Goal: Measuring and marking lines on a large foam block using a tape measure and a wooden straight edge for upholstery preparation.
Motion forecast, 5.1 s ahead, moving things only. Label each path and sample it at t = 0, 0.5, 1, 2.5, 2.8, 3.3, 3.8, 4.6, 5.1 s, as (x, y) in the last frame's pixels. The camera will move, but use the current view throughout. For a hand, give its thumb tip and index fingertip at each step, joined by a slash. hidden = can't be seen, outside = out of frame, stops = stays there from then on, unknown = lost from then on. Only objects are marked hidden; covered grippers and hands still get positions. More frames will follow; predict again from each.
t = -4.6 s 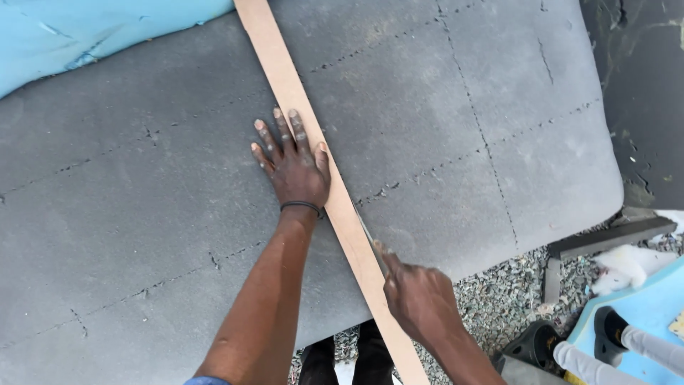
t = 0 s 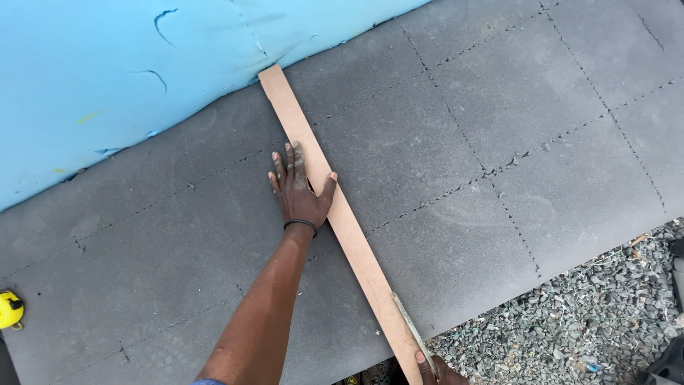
thin metal blade: hidden hidden (410, 332) (411, 335) (415, 332) (394, 230) (300, 96) (318, 151) (397, 307)

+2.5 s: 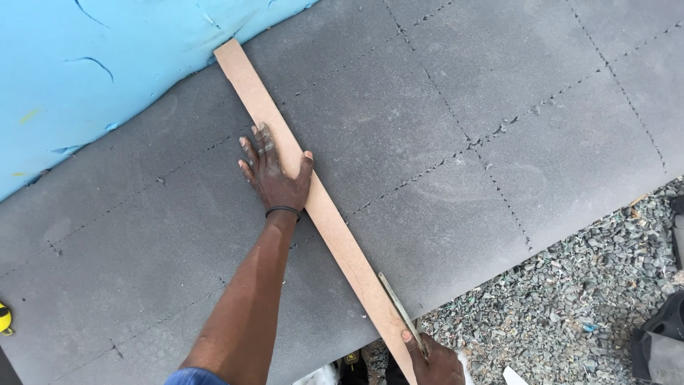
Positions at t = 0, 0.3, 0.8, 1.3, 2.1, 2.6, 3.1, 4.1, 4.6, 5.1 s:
wooden straight edge: (325, 214) (326, 217) (322, 211) (319, 202) (322, 208) (328, 219) (336, 229) (341, 236) stops
thin metal blade: (402, 311) (406, 308) (375, 209) (261, 70) (286, 131) (384, 286) (421, 340) (439, 369) (444, 319) (424, 363)
left hand: (308, 153)/(263, 127) (308, 153)/(262, 126) (299, 149)/(261, 128) (299, 151)/(264, 128) (299, 153)/(264, 129) (296, 148)/(262, 128) (298, 147)/(265, 128) (298, 147)/(266, 128) (314, 146)/(264, 129) (325, 185)/(270, 157)
right hand: (406, 330)/(411, 341) (407, 330)/(412, 341) (395, 248)/(392, 242) (294, 108)/(281, 85) (307, 170)/(309, 157) (422, 348)/(401, 307) outside/(442, 382) outside (461, 371)/(461, 344) (418, 382)/(442, 356)

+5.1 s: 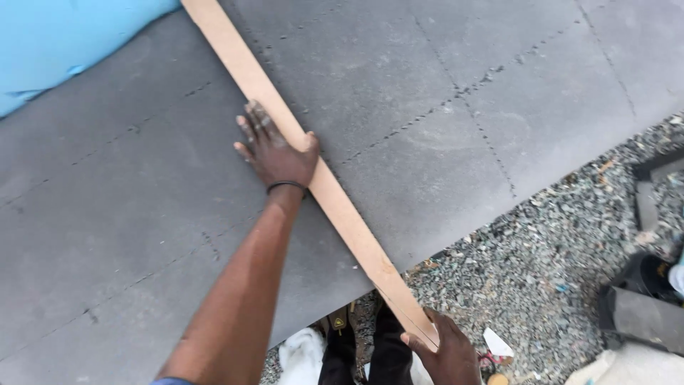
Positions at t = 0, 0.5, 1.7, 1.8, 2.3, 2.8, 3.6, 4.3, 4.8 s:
wooden straight edge: (329, 195) (276, 223) (217, 225) (216, 222) (241, 241) (249, 257) (217, 273) (198, 239) (197, 228)
thin metal blade: (411, 315) hidden (278, 261) (283, 259) (287, 259) (307, 263) (271, 367) (263, 315) (270, 308)
left hand: (312, 137)/(253, 105) (251, 184)/(191, 165) (221, 228)/(129, 197) (223, 229)/(131, 197) (216, 235)/(138, 198) (214, 236)/(131, 197) (202, 220)/(146, 188) (177, 200)/(119, 133) (179, 198)/(122, 133)
right hand: (406, 332)/(428, 309) (390, 340)/(403, 328) (296, 288)/(316, 257) (296, 288)/(317, 256) (299, 283)/(320, 255) (306, 304)/(329, 267) outside (264, 347)/(298, 332) (265, 344)/(295, 336)

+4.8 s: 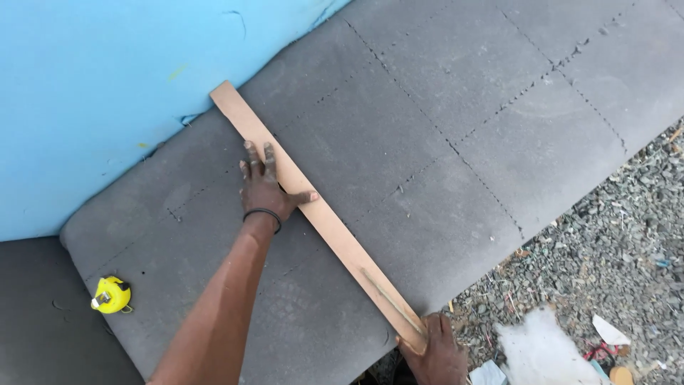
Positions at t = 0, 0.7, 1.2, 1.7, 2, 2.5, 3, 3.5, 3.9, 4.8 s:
thin metal blade: (391, 301) (392, 300) (397, 306) (409, 330) (408, 329) (410, 323) (387, 253) (263, 114) (246, 101) (355, 242)
right hand: (395, 336)/(423, 326) (395, 338)/(422, 324) (399, 344)/(428, 328) (414, 365)/(438, 337) (413, 362)/(439, 337) (411, 360)/(437, 338) (407, 291)/(409, 272) (300, 155)/(285, 133) (278, 130)/(265, 114) (396, 279)/(383, 264)

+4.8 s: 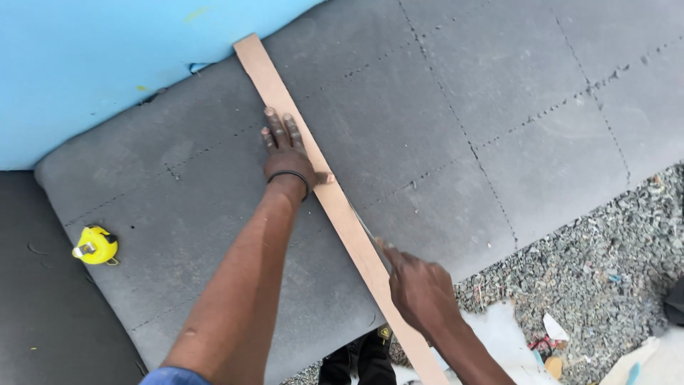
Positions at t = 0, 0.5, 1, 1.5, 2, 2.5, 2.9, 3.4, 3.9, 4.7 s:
wooden straight edge: (340, 212) (340, 212) (346, 218) (340, 211) (333, 212) (334, 206) (336, 205) (345, 212) (358, 211) (221, 262)
thin metal blade: (366, 230) (415, 319) (413, 304) (411, 290) (373, 238) (375, 237) (377, 238) (385, 232) (388, 236) (280, 308)
yellow tape measure: (96, 245) (96, 245) (96, 245) (96, 245) (96, 245) (96, 245) (96, 245) (96, 245) (94, 247) (69, 262)
left hand: (333, 179)/(289, 116) (333, 178)/(285, 113) (334, 176)/(289, 111) (332, 176)/(284, 112) (327, 179)/(279, 115) (330, 180)/(284, 115) (333, 178)/(286, 116) (318, 181)/(284, 126) (126, 257)/(94, 235) (96, 260)/(77, 238)
right hand: (402, 273)/(389, 255) (440, 368)/(425, 331) outside/(450, 366) (426, 342)/(434, 326) (360, 292)/(391, 274) (362, 291)/(389, 274) (362, 291)/(388, 276) (365, 286)/(398, 273) (364, 288)/(401, 272) (266, 363)/(295, 352)

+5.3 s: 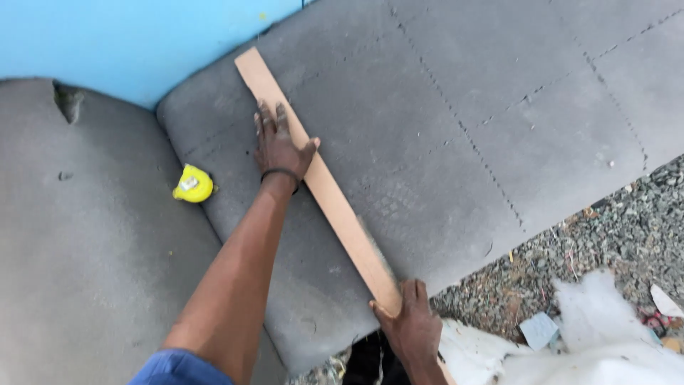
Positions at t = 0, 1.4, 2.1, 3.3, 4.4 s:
wooden straight edge: (337, 209) (326, 200) (329, 203) (328, 207) (321, 188)
thin metal blade: (377, 248) (365, 250) (367, 250) (397, 293) (273, 65)
left hand: (319, 140)/(279, 105) (311, 134)/(265, 89) (308, 135)/(263, 88) (307, 161)/(264, 88) (311, 160)/(268, 92)
right hand: (372, 304)/(403, 292) (365, 305)/(390, 283) (367, 302)/(386, 280) (389, 345)/(417, 322) (296, 105)/(289, 84)

